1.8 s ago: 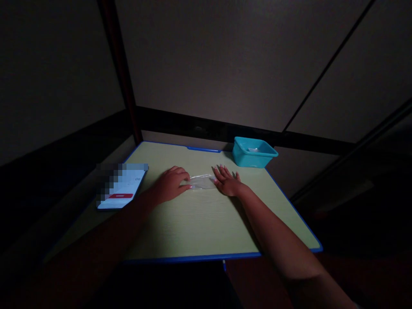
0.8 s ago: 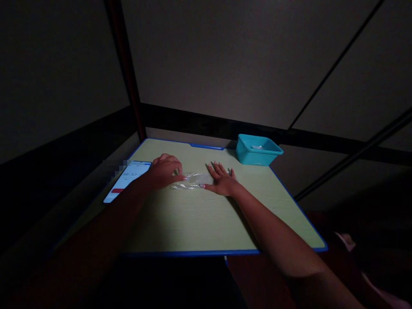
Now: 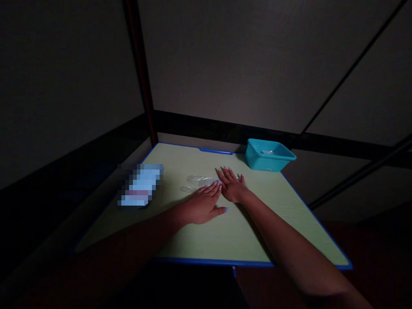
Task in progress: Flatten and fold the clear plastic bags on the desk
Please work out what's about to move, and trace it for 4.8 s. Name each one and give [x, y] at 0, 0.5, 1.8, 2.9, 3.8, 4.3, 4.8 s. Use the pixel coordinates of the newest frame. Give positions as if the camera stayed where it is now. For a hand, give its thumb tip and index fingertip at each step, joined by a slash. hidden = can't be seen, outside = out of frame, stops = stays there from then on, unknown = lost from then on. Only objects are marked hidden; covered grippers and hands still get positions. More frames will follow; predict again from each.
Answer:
left hand: [227, 210]/[222, 188] [215, 206]/[209, 185] [223, 199]/[218, 178] [206, 189]/[197, 175] [211, 195]/[213, 181] [208, 192]/[207, 177] [207, 191]/[206, 177]
right hand: [219, 183]/[218, 169] [218, 181]/[217, 169] [217, 184]/[216, 171] [216, 183]/[216, 171] [216, 181]/[217, 168] [211, 190]/[210, 175] [219, 184]/[220, 172]

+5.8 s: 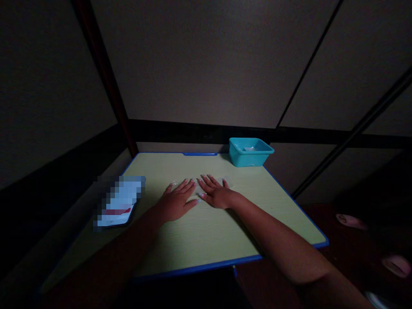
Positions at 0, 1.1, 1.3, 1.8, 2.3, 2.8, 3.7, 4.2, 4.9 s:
clear plastic bag: [197, 188] [204, 187] [206, 186] [202, 187] [209, 185] [197, 187] [195, 186] [194, 189] [191, 186]
left hand: [197, 200]/[197, 185] [196, 206]/[203, 193] [196, 205]/[203, 192] [198, 209]/[205, 194] [196, 203]/[202, 190] [194, 200]/[194, 185] [198, 199]/[197, 183] [194, 197]/[192, 182] [189, 193]/[178, 179]
right hand: [199, 195]/[198, 179] [213, 187]/[212, 173] [219, 184]/[218, 169] [208, 188]/[206, 175] [222, 183]/[223, 169] [200, 195]/[198, 179] [198, 192]/[194, 178] unknown

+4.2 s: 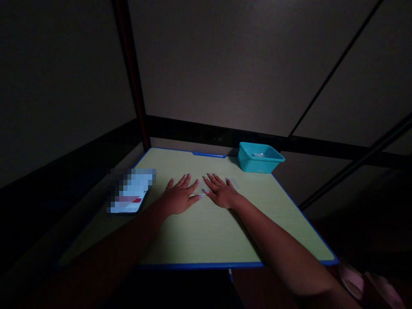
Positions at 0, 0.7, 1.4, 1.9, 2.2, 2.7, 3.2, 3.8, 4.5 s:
left hand: [200, 196]/[199, 181] [195, 192]/[186, 177] [192, 188]/[178, 175] [191, 186]/[176, 173] [200, 192]/[200, 179] [202, 191]/[202, 180] [200, 190]/[197, 178] [195, 188]/[188, 175] [199, 188]/[191, 171]

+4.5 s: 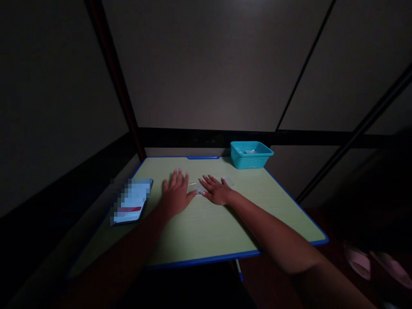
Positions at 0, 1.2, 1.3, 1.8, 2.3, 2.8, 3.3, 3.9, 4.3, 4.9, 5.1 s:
left hand: [196, 191]/[187, 175] [189, 190]/[177, 181] [190, 190]/[180, 179] [197, 193]/[195, 183] [198, 194]/[195, 182] [191, 190]/[181, 178] [205, 194]/[202, 182] [193, 189]/[184, 179] [195, 188]/[188, 177] unknown

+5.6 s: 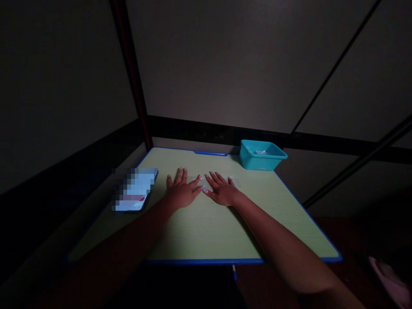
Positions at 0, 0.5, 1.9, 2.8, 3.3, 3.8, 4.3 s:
left hand: [202, 187]/[200, 177] [201, 185]/[192, 171] [213, 198]/[211, 181] [215, 203]/[210, 180] [218, 207]/[217, 187] [204, 189]/[198, 173] [203, 192]/[202, 178]

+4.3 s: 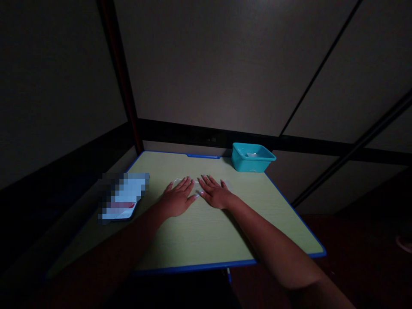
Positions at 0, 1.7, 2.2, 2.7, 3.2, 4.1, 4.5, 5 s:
clear plastic bag: [196, 187] [207, 186] stops
left hand: [196, 196]/[195, 182] [200, 202]/[204, 192] [201, 204]/[205, 194] [199, 204]/[203, 191] [203, 207]/[206, 192] [209, 211]/[212, 198] [208, 209]/[211, 195] [206, 207]/[209, 195]

